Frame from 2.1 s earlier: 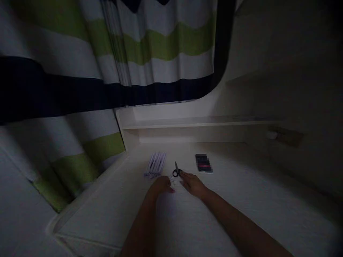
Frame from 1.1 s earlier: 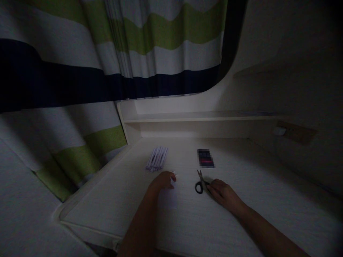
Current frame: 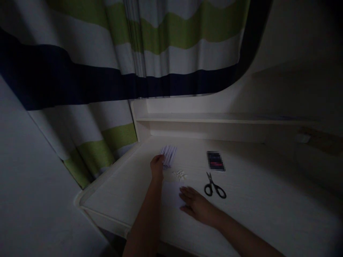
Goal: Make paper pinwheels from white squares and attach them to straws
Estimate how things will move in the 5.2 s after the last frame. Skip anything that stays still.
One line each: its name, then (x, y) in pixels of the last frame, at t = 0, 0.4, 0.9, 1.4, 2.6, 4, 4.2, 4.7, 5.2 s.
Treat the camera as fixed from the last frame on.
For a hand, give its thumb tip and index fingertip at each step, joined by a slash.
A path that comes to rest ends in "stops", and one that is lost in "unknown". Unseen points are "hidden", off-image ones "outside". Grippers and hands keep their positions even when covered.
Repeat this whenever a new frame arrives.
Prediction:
black-handled scissors: (213, 186) (213, 186) (213, 186) (213, 186) (213, 186) (213, 186) (213, 183) (212, 182) (217, 172)
white paper square: (173, 194) (173, 194) (174, 195) (174, 194) (204, 167) (199, 164) (187, 157) (192, 161) (195, 161)
left hand: (164, 155)/(165, 156) (162, 160)/(163, 161) (160, 161)/(161, 162) (161, 162)/(162, 162) (204, 165)/(205, 167) (206, 170)/(204, 170) (197, 163)/(193, 162) (199, 166)/(196, 165) (204, 167)/(206, 164)
right hand: (183, 210)/(178, 196) (182, 212)/(179, 205) (185, 203)/(182, 207) (183, 204)/(183, 208) (230, 180)/(224, 175) (233, 175)/(228, 182) (221, 186)/(221, 190) (228, 189)/(225, 189) (230, 179)/(227, 177)

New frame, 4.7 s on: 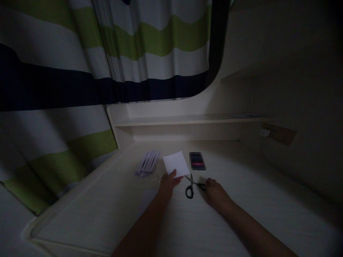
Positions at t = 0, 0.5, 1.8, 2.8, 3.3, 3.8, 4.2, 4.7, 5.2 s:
black-handled scissors: (193, 184) (195, 173) (197, 194) (215, 172) (219, 171) (218, 171) (219, 171) (199, 188) (198, 188)
white paper square: (176, 165) (178, 165) (193, 172) (192, 172) (195, 175) (195, 176) (190, 171) (177, 162) (180, 164)
left hand: (177, 170)/(175, 169) (180, 170)/(183, 167) (190, 177)/(194, 177) (190, 179)/(192, 178) (192, 187)/(191, 188) (196, 185)/(194, 189) (191, 180)/(190, 179) (184, 172)/(183, 174) (186, 173)/(186, 175)
right hand: (207, 189)/(204, 190) (206, 179)/(204, 178) (194, 190)/(191, 183) (206, 178)/(208, 170) (211, 176)/(211, 169) (210, 177)/(211, 168) (212, 172)/(210, 167) (195, 191)/(191, 189) (196, 192)/(189, 193)

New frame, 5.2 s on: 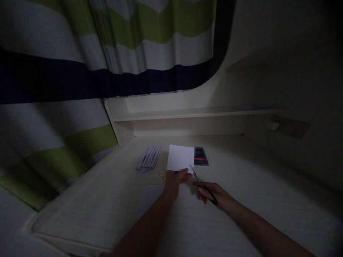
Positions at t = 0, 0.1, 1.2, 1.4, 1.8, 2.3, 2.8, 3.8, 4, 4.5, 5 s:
left hand: (188, 169)/(188, 171) (188, 169)/(188, 171) (190, 170)/(189, 171) (190, 171)/(189, 170) (190, 170)/(189, 169) (190, 170)/(189, 168) (193, 172)/(192, 170) (194, 173)/(194, 171) (194, 173)/(194, 171) (183, 166)/(183, 163) (184, 166)/(182, 166)
right hand: (198, 189)/(191, 189) (198, 189)/(191, 187) (198, 189)/(191, 186) (198, 190)/(192, 186) (197, 190)/(193, 187) (198, 191)/(195, 187) (198, 190)/(193, 185) (198, 190)/(195, 187) stops

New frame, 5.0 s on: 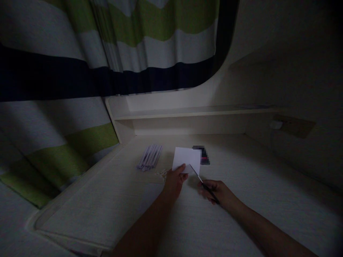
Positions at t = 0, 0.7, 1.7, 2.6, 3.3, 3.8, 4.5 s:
black-handled scissors: (204, 184) (226, 166) (223, 169) (206, 183) stops
white paper square: (186, 161) (197, 171) (203, 167) (185, 155) stops
left hand: (186, 165)/(183, 165) (193, 172)/(192, 171) (204, 178)/(206, 176) (188, 164)/(191, 170) (189, 164)/(192, 171) stops
right hand: (198, 190)/(198, 187) (221, 165)/(214, 164) (213, 172)/(212, 166) (201, 189)/(196, 183) (200, 188)/(196, 184) stops

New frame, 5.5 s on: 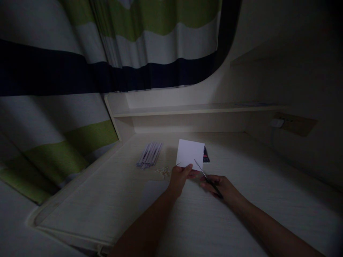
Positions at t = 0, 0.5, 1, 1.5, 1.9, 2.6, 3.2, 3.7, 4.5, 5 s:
black-handled scissors: (207, 179) (207, 179) (208, 179) (208, 182) (207, 185) (222, 167) (226, 167) (212, 173) (208, 181) (208, 181)
white paper square: (190, 155) (190, 155) (191, 155) (189, 159) (186, 158) (206, 182) (204, 166) (188, 157) stops
left hand: (194, 165)/(197, 169) (194, 165)/(197, 169) (194, 165)/(198, 168) (187, 163)/(188, 160) (185, 161)/(185, 160) (200, 183)/(200, 180) (205, 178)/(204, 173) (191, 165)/(190, 163) stops
right hand: (201, 184)/(200, 183) (201, 183)/(201, 183) (201, 184)/(203, 185) (200, 186)/(204, 188) (199, 188)/(200, 186) (214, 170)/(212, 166) (216, 169)/(218, 163) (206, 177)/(203, 172) (204, 187)/(198, 182) (203, 187)/(197, 181)

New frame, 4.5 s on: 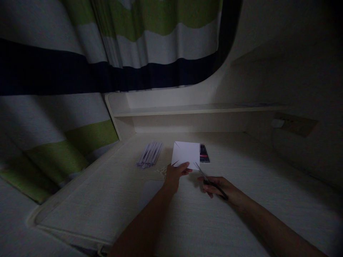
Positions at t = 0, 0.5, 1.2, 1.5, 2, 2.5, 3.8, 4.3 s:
black-handled scissors: (208, 181) (207, 181) (207, 181) (208, 181) (208, 181) (208, 181) (207, 186) (223, 166)
white paper square: (186, 156) (186, 156) (186, 156) (186, 156) (189, 157) (189, 156) (186, 156) (208, 185)
left hand: (189, 163)/(188, 162) (189, 164)/(188, 163) (189, 164)/(188, 162) (189, 164)/(188, 162) (192, 165)/(190, 164) (192, 165)/(191, 164) (187, 161)/(188, 163) (201, 188)/(201, 187)
right hand: (203, 187)/(198, 182) (203, 187)/(197, 181) (203, 187)/(199, 183) (202, 187)/(201, 184) (201, 186)/(200, 183) (202, 186)/(201, 185) (200, 189)/(199, 185) (216, 168)/(212, 166)

